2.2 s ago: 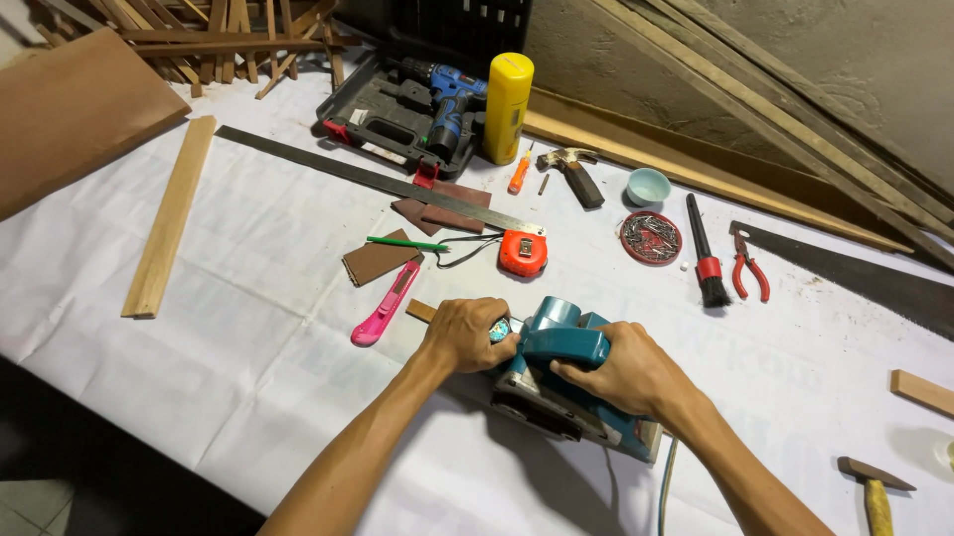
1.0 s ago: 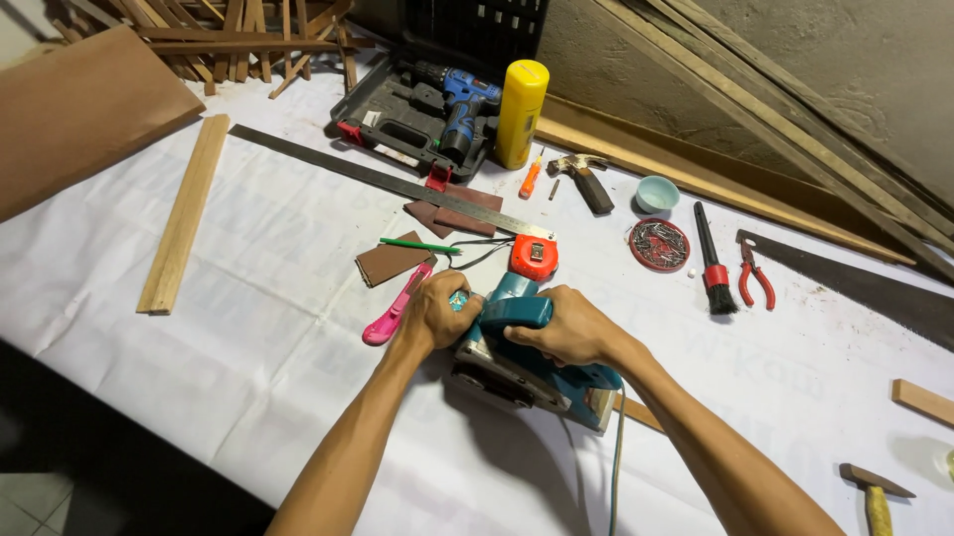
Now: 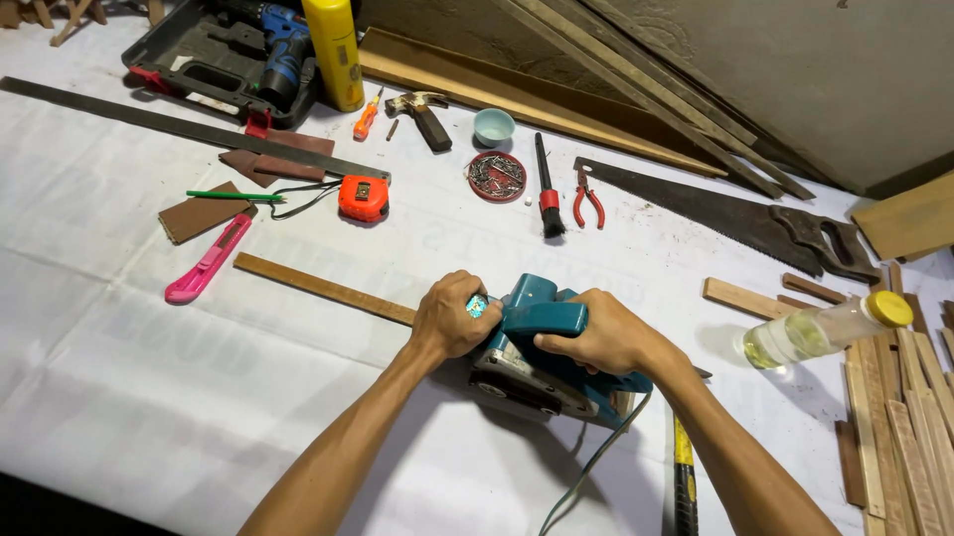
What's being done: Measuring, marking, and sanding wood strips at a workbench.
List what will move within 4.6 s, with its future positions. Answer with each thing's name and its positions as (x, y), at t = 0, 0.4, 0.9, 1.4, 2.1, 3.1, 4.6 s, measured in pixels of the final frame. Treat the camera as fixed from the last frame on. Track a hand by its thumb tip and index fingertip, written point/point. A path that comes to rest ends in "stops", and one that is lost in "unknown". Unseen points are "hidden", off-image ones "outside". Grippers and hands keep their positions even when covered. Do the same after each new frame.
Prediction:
teal electric planer: (552, 357) (522, 348) (445, 315) (339, 279) (288, 258) (498, 324) (422, 308)
left hand: (496, 307)/(476, 310) (468, 298)/(452, 298) (393, 271)/(383, 269) (290, 239)/(282, 234) (238, 221)/(237, 220) (437, 275)/(424, 275) (367, 271)/(359, 269)
right hand: (541, 345)/(561, 349) (508, 334)/(531, 333) (425, 304)/(454, 278) (305, 262)/(342, 249) (214, 244)/(230, 213) (473, 306)/(443, 275) (385, 297)/(373, 270)

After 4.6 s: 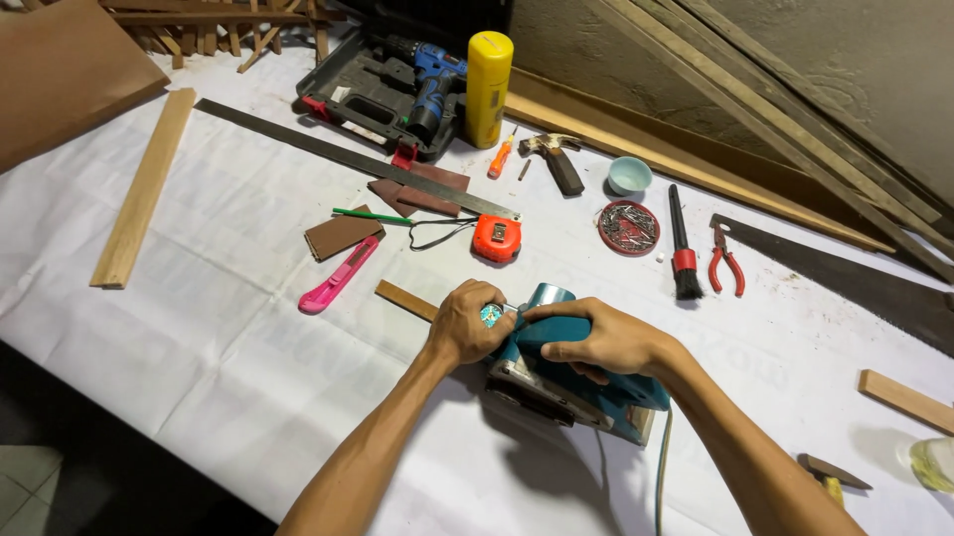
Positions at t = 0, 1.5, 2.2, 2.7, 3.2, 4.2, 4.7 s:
teal electric planer: (568, 368) (449, 315) (541, 362) (675, 425) (712, 451) (536, 355) (461, 313)
thin brown wood strip: (510, 350) (510, 350) (510, 350) (510, 350) (510, 350) (510, 350) (541, 373)
left hand: (510, 317)/(498, 311) (401, 270)/(396, 264) (486, 307)/(474, 307) (612, 365)/(591, 363) (646, 386)/(623, 381) (492, 305)/(478, 301) (420, 267)/(412, 262)
right hand: (542, 356)/(523, 320) (411, 298)/(405, 263) (524, 339)/(500, 310) (675, 411)/(640, 367) (714, 436)/(676, 389) (528, 332)/(509, 304) (440, 284)/(430, 260)

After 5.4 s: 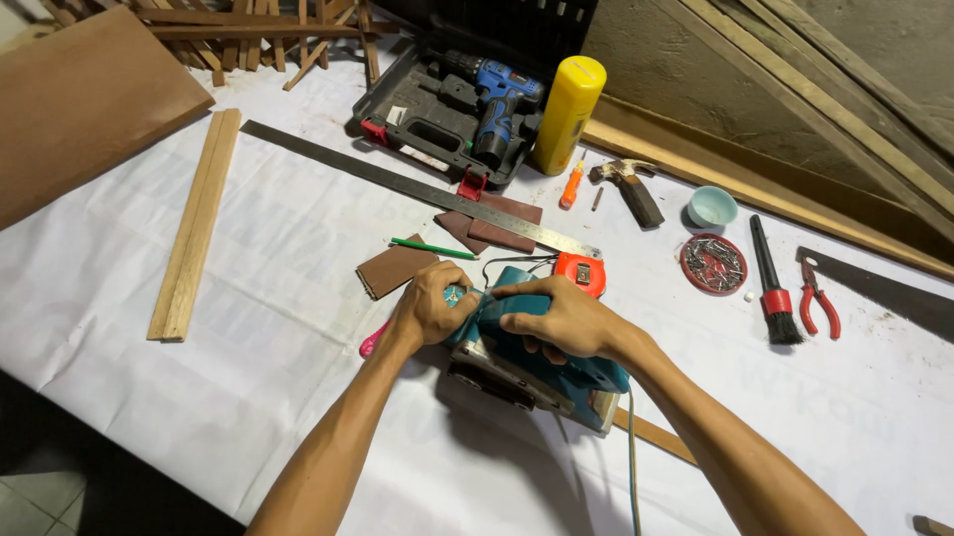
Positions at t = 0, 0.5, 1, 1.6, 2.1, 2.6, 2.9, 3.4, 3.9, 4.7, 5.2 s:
teal electric planer: (532, 354) (619, 403) (753, 468) (886, 532) (815, 495) (734, 459) (669, 422) (620, 394) (575, 373) (571, 382) (700, 431)
thin brown wood strip: (584, 400) (587, 400) (645, 421) (670, 428) (675, 428) (680, 442) (641, 423) (619, 409) (559, 378) (554, 378) (640, 416)
left hand: (473, 301)/(464, 296) (550, 337)/(539, 331) (673, 399)/(651, 392) (800, 457)/(765, 449) (735, 427)/(711, 415) (661, 394)/(643, 384) (601, 362)/(586, 353) (556, 338)/(542, 328) (506, 326)/(496, 318) (510, 330)/(490, 322) (622, 350)/(600, 341)
right hand: (506, 323)/(489, 298) (598, 376)/(577, 340) (750, 456)/(710, 411) (915, 534)/(846, 470) (819, 490)/(771, 435) (725, 444)/(690, 401) (654, 408)/(627, 368) (600, 373)/(575, 338) (539, 363)/(530, 326) (538, 367)/(524, 331) (690, 399)/(653, 361)

